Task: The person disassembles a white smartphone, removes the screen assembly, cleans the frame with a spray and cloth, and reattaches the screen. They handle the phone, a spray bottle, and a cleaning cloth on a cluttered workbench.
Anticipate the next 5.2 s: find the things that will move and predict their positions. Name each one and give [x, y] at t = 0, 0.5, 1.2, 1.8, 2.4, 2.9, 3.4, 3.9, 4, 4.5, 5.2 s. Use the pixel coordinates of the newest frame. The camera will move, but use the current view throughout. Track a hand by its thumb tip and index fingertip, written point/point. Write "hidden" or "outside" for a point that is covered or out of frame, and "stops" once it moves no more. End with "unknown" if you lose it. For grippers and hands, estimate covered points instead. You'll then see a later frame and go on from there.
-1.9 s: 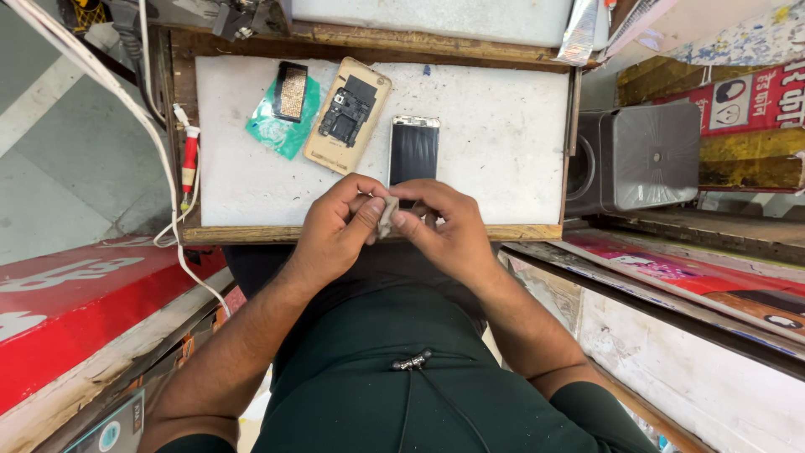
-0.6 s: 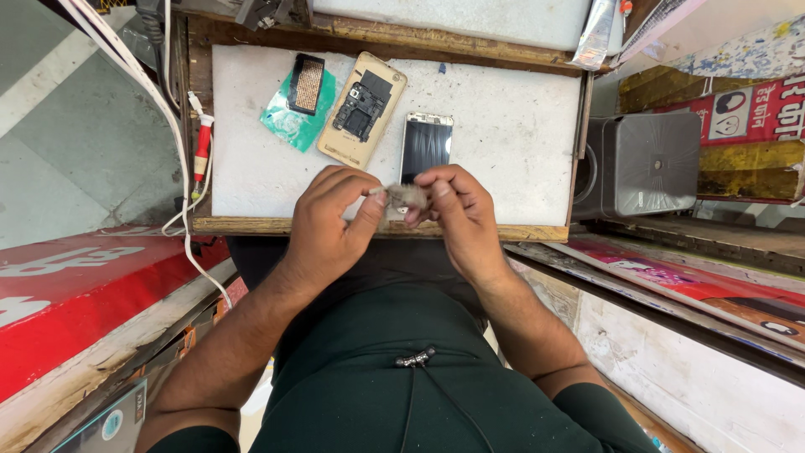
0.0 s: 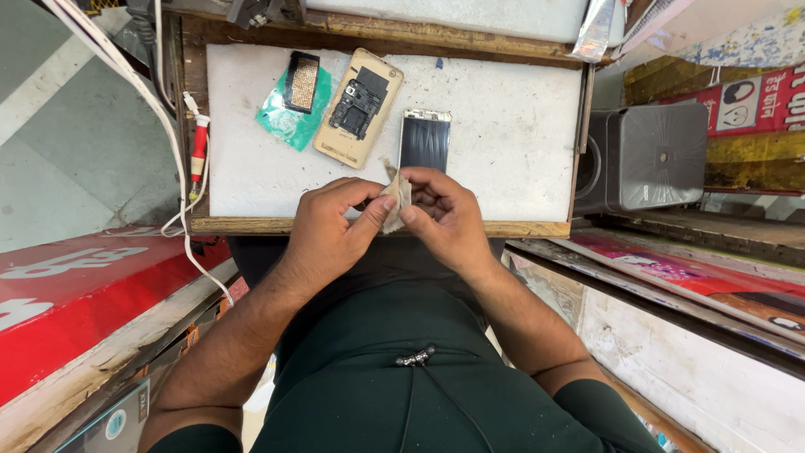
small beige cleaning cloth: [396, 201] [385, 188] [401, 185] [405, 205] [409, 177] [403, 177] [402, 189] [399, 194] [399, 192] [406, 229] [388, 164]
left hand: [389, 200]/[386, 195] [371, 196]/[358, 158] [385, 188]/[392, 172] [394, 199]/[401, 189] [396, 200]/[381, 146] [398, 195]/[397, 172] [397, 191]/[395, 185] [398, 201]/[404, 186] [400, 196]/[403, 182] [405, 240]/[403, 235] [396, 177]/[383, 148]
right hand: [409, 208]/[406, 185] [414, 208]/[415, 192] [410, 198]/[411, 183] [423, 196]/[417, 179] [424, 190]/[419, 187] [413, 200]/[414, 186] [411, 202]/[407, 184] [425, 208]/[415, 199] [417, 209]/[414, 198] [416, 224]/[422, 199] [441, 199]/[449, 184]

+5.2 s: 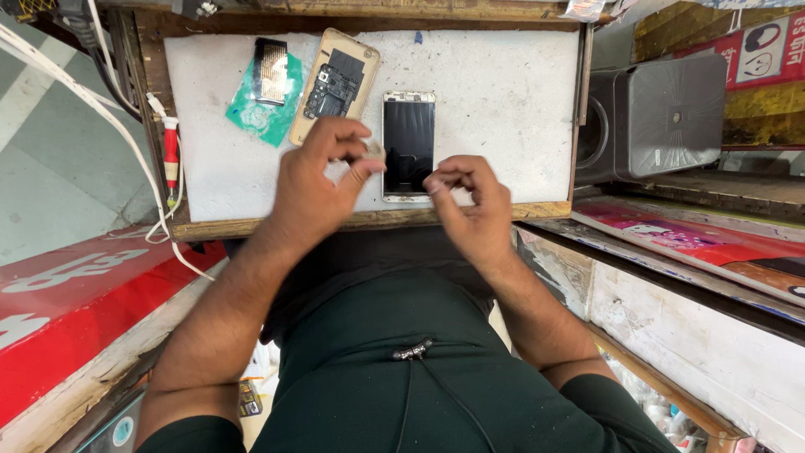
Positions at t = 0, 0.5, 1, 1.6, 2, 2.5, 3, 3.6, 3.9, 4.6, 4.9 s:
small beige cleaning cloth: [374, 152] [386, 106] [389, 115] [392, 124] [395, 131] hidden hidden hidden hidden hidden hidden
left hand: [384, 165]/[366, 135] [384, 104]/[384, 101] [372, 85]/[383, 78] [375, 172]/[381, 163] [382, 137]/[392, 139] [380, 188]/[389, 179] [382, 165]/[395, 157] [391, 128]/[400, 124] [392, 136]/[405, 129] [401, 96]/[412, 91] [405, 188]/[409, 181]
right hand: [434, 183]/[441, 167] [417, 205]/[442, 147] [410, 195]/[438, 140] [411, 194]/[437, 138] [411, 190]/[438, 135] [409, 195]/[435, 137] [408, 191]/[435, 136] [408, 182]/[434, 130] [408, 184]/[432, 130] [404, 188]/[441, 127] [408, 194]/[448, 126]

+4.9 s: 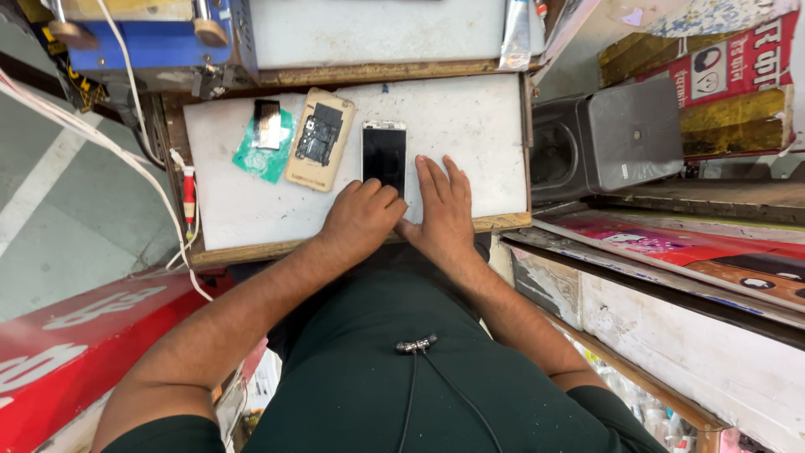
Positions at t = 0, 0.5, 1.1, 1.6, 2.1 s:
left hand: [391, 214]/[393, 208] [399, 177]/[400, 174] [395, 167]/[402, 163] [379, 152]/[392, 147] [368, 141]/[381, 135]

